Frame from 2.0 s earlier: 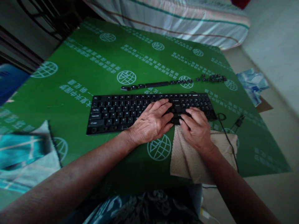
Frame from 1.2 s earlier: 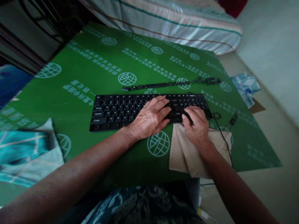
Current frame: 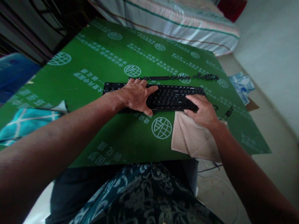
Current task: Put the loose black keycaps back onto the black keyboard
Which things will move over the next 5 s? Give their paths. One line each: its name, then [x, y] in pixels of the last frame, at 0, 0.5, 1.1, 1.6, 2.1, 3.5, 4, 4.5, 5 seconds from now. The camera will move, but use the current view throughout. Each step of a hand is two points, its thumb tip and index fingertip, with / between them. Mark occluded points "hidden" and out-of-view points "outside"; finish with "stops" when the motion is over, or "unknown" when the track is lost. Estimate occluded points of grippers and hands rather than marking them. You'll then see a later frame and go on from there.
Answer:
black keyboard: [156, 98] [161, 95] [162, 93] stops
left hand: [151, 113]/[157, 87] [152, 106]/[158, 85] [152, 102]/[156, 84] [152, 100]/[155, 84] [153, 102]/[155, 84] [151, 101]/[155, 84] [150, 101]/[154, 84] [151, 103]/[154, 84] [151, 105]/[154, 85]
right hand: [186, 109]/[185, 97] [186, 105]/[187, 91] [185, 101]/[185, 88] [185, 99]/[185, 85] [184, 99]/[184, 85] [185, 99]/[183, 84] [184, 99]/[183, 85] stops

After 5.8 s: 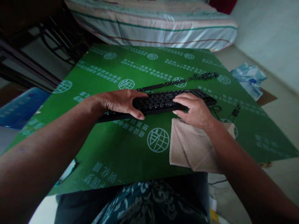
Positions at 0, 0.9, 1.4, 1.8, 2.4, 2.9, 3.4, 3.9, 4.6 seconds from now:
black keyboard: [156, 103] [156, 103] [156, 103] [156, 103] [156, 106] [154, 108] [151, 110] stops
left hand: [144, 118]/[148, 95] [144, 120]/[149, 96] [144, 118]/[149, 96] [144, 118]/[149, 96] [145, 124]/[150, 98] [150, 127]/[150, 101] [167, 127]/[168, 112] [166, 125]/[167, 112] [166, 123]/[167, 112]
right hand: [175, 110]/[171, 102] [172, 112]/[166, 105] [172, 112]/[168, 104] [172, 111]/[168, 103] [173, 116]/[167, 107] [176, 118]/[174, 112] [175, 119]/[174, 113] [173, 119]/[173, 112] [172, 120]/[173, 111]

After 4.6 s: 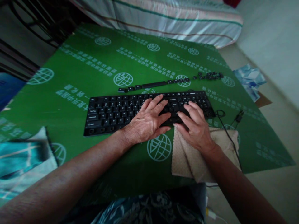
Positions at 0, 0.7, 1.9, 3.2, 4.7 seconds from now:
black keyboard: [152, 112] [152, 112] [154, 111] [156, 107] [157, 105]
left hand: [168, 129]/[170, 116] [168, 128]/[170, 115] [152, 128]/[152, 116] [139, 125]/[146, 95] [138, 121]/[142, 94]
right hand: [176, 125]/[177, 115] [175, 125]/[179, 113] [175, 126]/[176, 114] [179, 123]/[188, 103] [181, 119]/[189, 104]

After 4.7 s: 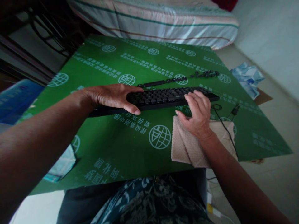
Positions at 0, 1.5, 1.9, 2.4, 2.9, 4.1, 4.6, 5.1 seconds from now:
black keyboard: [156, 100] [155, 105] [154, 106] [154, 105] [155, 102] [156, 100] stops
left hand: [139, 113]/[143, 90] [142, 126]/[143, 96] [143, 125]/[142, 96] [143, 125]/[142, 96] [140, 119]/[142, 91] [137, 113]/[142, 90] stops
right hand: [178, 111]/[184, 96] [171, 118]/[171, 111] [172, 117]/[173, 107] [171, 117]/[173, 109] [176, 111]/[180, 101] [177, 107]/[179, 99] [179, 106]/[180, 98] [180, 106]/[179, 98]

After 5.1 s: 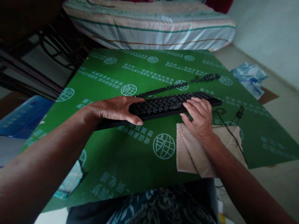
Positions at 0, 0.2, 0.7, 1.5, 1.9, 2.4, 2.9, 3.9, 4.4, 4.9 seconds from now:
left hand: [141, 123]/[146, 100] [142, 123]/[146, 100] [144, 129]/[145, 102] [144, 133]/[143, 104] stops
right hand: [183, 113]/[182, 105] [182, 113]/[182, 105] [183, 116]/[180, 109] [177, 122]/[179, 115] [175, 125]/[177, 116] [175, 124]/[178, 115] [175, 124]/[177, 115] [170, 129]/[170, 117] stops

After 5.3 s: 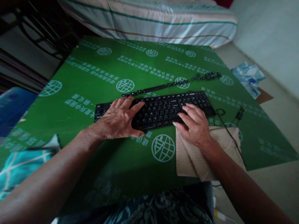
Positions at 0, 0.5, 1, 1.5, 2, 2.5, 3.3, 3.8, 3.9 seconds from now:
black keyboard: [156, 112] [158, 109] [159, 106] [158, 109] [158, 110] stops
left hand: [144, 134]/[142, 103] [142, 129]/[144, 98] [139, 118]/[143, 95] [142, 129]/[143, 98] [143, 133]/[144, 101] stops
right hand: [175, 123]/[178, 116] [186, 115]/[187, 107] [188, 115]/[191, 104] [180, 120]/[185, 108] [177, 122]/[179, 115] [177, 122]/[178, 116] [177, 123]/[177, 115] [174, 125]/[175, 117] [174, 125]/[175, 116]

